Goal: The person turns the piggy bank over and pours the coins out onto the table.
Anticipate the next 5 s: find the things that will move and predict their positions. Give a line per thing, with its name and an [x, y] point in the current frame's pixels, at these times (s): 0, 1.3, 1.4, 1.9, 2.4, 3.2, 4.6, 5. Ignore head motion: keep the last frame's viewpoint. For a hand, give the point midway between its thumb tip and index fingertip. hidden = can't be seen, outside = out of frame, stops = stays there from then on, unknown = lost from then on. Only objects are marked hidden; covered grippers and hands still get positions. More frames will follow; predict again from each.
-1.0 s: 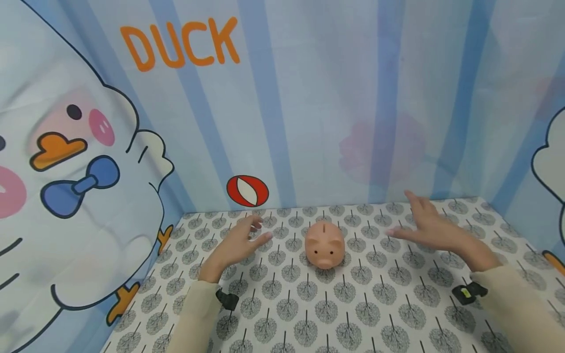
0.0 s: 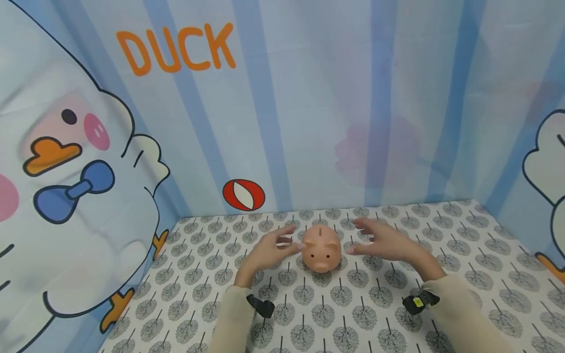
left hand: [299, 231] [310, 237] [310, 237] [310, 238] [309, 237] [310, 239] [313, 245] [313, 246]
right hand: [344, 229] [324, 238] [324, 238] [325, 238] [326, 237] [325, 243] stops

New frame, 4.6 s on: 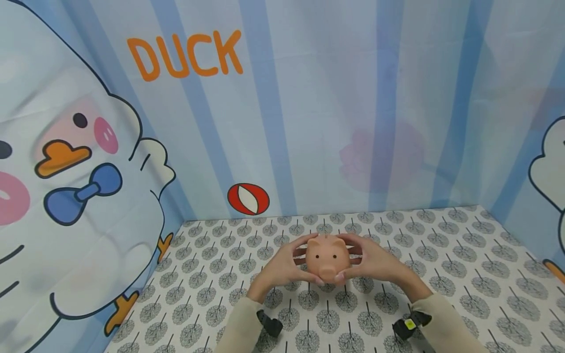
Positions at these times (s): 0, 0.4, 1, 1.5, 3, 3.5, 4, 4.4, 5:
round black plug: hidden hidden [328, 283] [330, 279] [323, 268] [325, 266] [329, 261] stops

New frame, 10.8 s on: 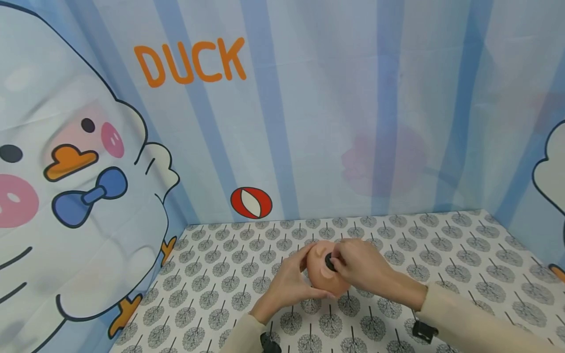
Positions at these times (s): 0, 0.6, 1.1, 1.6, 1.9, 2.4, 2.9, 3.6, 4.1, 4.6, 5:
round black plug: [332, 261] [335, 255] [352, 244] [379, 237] [393, 236] [412, 239] [428, 251] [431, 256] stops
right hand: [332, 257] [330, 249] [347, 240] [371, 233] [384, 233] [407, 239] [422, 246] [426, 249] [424, 247] [381, 246] [347, 249]

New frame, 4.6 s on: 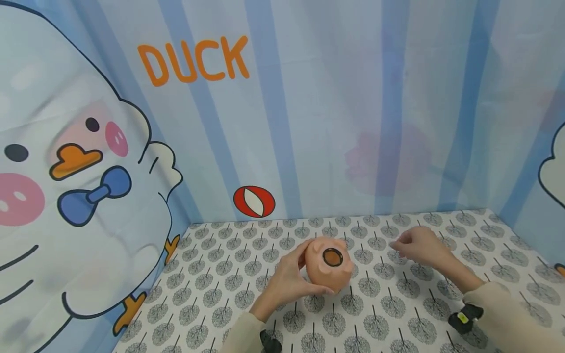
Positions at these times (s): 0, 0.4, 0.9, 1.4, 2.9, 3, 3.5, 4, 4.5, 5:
pink piggy bank: [328, 265] [328, 263] [326, 260] [327, 261] [332, 259] [333, 259] [329, 255] [329, 256] [330, 253] [329, 248]
left hand: [323, 255] [322, 254] [320, 251] [321, 252] [319, 242] [319, 243] [315, 238] [314, 242] [315, 240] [320, 240]
right hand: [384, 245] [350, 248] [338, 242] [337, 242] [336, 240] [337, 240] [338, 238] [335, 242] [336, 241] [337, 235]

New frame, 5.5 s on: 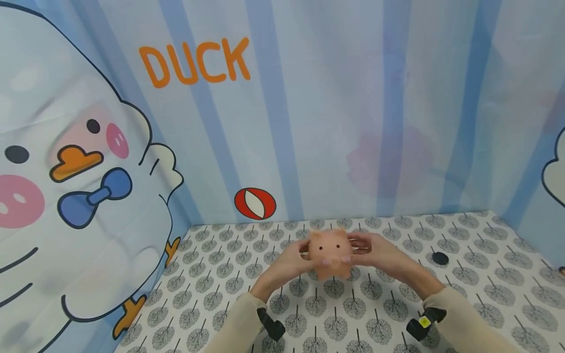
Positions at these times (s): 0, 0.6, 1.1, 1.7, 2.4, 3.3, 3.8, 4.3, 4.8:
left hand: [322, 243] [321, 244] [320, 238] [320, 238] [317, 234] [315, 232] [319, 238] stops

